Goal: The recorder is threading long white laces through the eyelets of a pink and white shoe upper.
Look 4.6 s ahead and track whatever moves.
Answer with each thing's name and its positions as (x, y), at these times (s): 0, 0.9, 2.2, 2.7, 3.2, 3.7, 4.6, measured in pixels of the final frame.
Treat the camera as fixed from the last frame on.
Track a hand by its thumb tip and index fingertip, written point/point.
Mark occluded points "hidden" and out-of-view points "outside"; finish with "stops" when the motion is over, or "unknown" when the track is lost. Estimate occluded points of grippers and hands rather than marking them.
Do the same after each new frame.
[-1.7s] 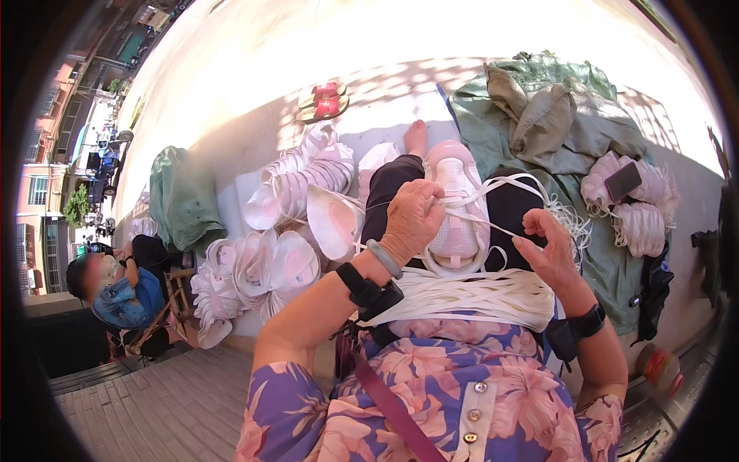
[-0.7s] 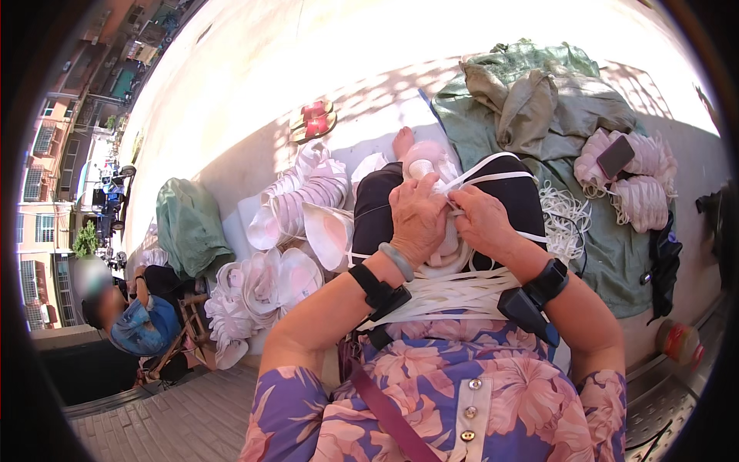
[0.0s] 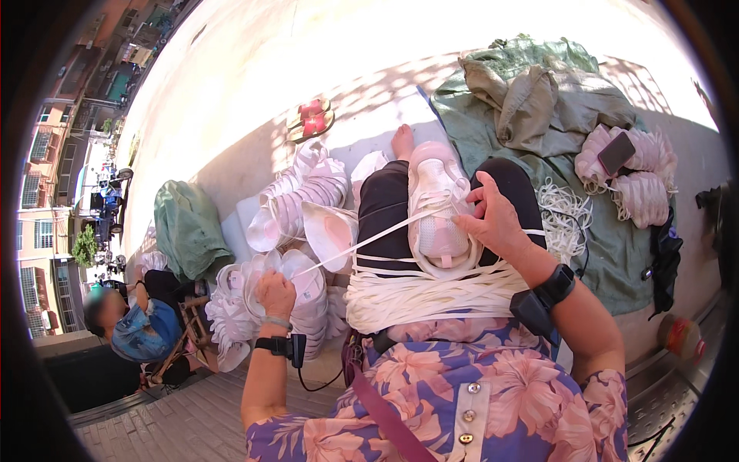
pink and white shoe upper: (440, 208) (443, 206) (446, 207) (447, 208) (457, 206) (455, 206) (440, 207)
long white shoelace: (398, 225) (448, 209) (438, 212) (423, 226) (452, 230) (447, 231) (436, 210)
left hand: (287, 279)/(285, 276) (429, 239)/(437, 211) (418, 238)/(413, 237) (336, 276)/(334, 280) (400, 287)/(394, 291) (397, 294)/(392, 291) (322, 244)/(321, 245)
right hand: (461, 219)/(477, 177) (462, 223)/(464, 216) (458, 201)/(468, 202) (459, 201)/(467, 203) (480, 214)/(481, 201) (482, 220)/(481, 207) (496, 220)/(505, 219)

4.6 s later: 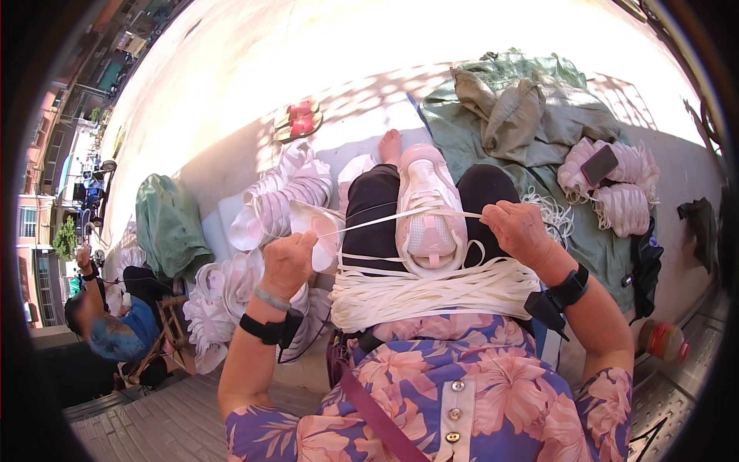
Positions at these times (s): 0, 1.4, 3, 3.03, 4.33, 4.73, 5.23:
long white shoelace: (425, 210) (427, 213) (426, 208) (427, 208) (408, 206) (405, 203) (447, 217)
left hand: (309, 241)/(308, 243) (393, 244)/(389, 256) (398, 205)/(399, 202) (398, 205)/(399, 203) (408, 232)/(408, 209) (406, 226)/(408, 208) (402, 231)/(406, 210)
right hand: (483, 222)/(493, 221) (479, 226)/(477, 239) (455, 218)/(458, 212) (455, 217)/(458, 211) (418, 225)/(423, 223) (417, 223)/(418, 223) (574, 245)/(577, 248)

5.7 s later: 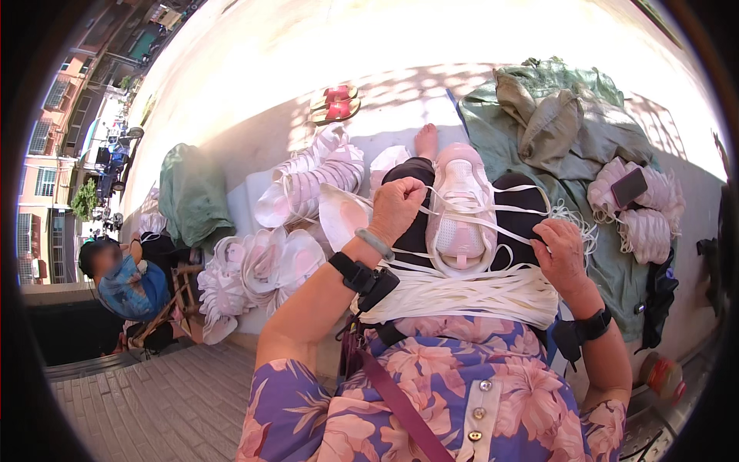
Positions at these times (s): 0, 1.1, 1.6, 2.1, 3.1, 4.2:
long white shoelace: (473, 219) (469, 230) (478, 223) (477, 214) (462, 213) (464, 207)
left hand: (424, 191)/(420, 187) (438, 219)/(436, 208) (438, 223)/(437, 208) (546, 261)/(541, 272) (465, 243)/(471, 242) (449, 231)/(448, 223)
right hand: (537, 243)/(538, 229) (543, 278)/(546, 275) (560, 263)/(562, 262) (552, 322)/(552, 297) (468, 254)/(473, 249) (478, 237)/(478, 226)

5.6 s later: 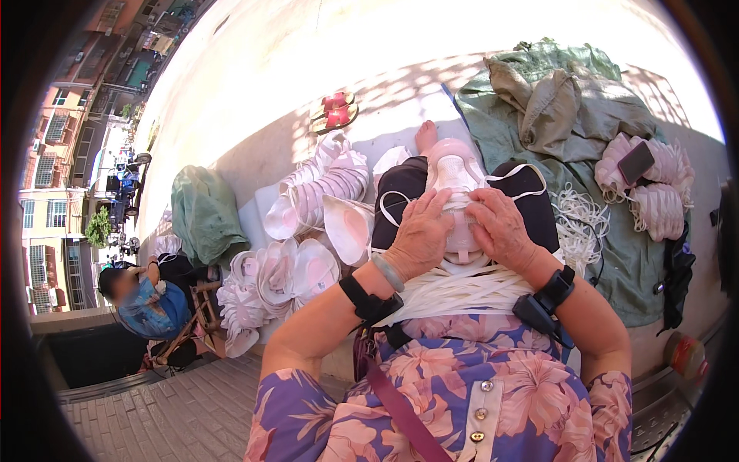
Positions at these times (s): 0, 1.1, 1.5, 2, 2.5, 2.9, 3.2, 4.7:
long white shoelace: (460, 202) (475, 209) (466, 214) (488, 217) (476, 206) (468, 211) (470, 213) (474, 218)
left hand: (445, 230)/(448, 223) (441, 232)/(431, 228) (427, 236)/(410, 234) (442, 229)/(439, 221) (451, 217)/(449, 210) (440, 224)/(443, 211) (443, 226)/(443, 215) (441, 224)/(444, 219)
right hand: (478, 227)/(471, 210) (555, 200)/(558, 201) (516, 218)/(510, 207) (589, 237)/(587, 231) (495, 238)/(497, 214) (482, 211)/(491, 215) (484, 214)/(488, 220) (496, 230)/(502, 243)

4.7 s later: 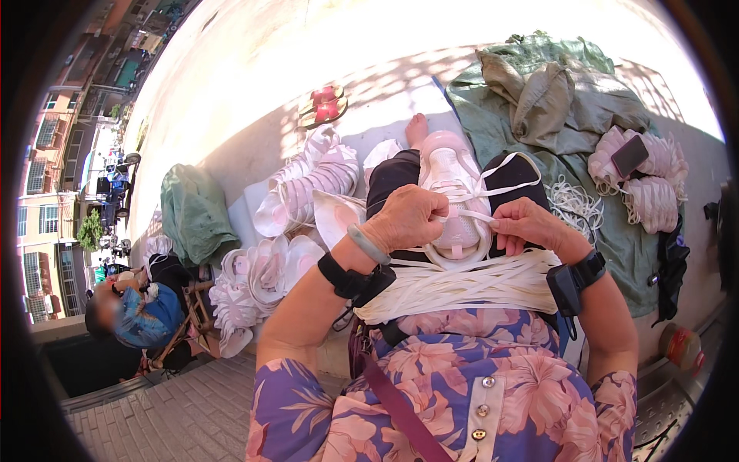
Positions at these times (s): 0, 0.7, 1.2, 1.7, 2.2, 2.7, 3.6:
left hand: (435, 218)/(438, 213) (431, 184)/(436, 179) (422, 199)/(428, 187) (427, 201)/(427, 195) (440, 205)/(440, 191) (416, 205)/(420, 196) (467, 205)/(467, 194)
right hand: (491, 223)/(497, 237) (493, 226)/(497, 237) (493, 226)/(495, 235) (518, 211)/(514, 196) (532, 201)/(529, 189) (568, 227)/(562, 212) (481, 211)/(482, 195)

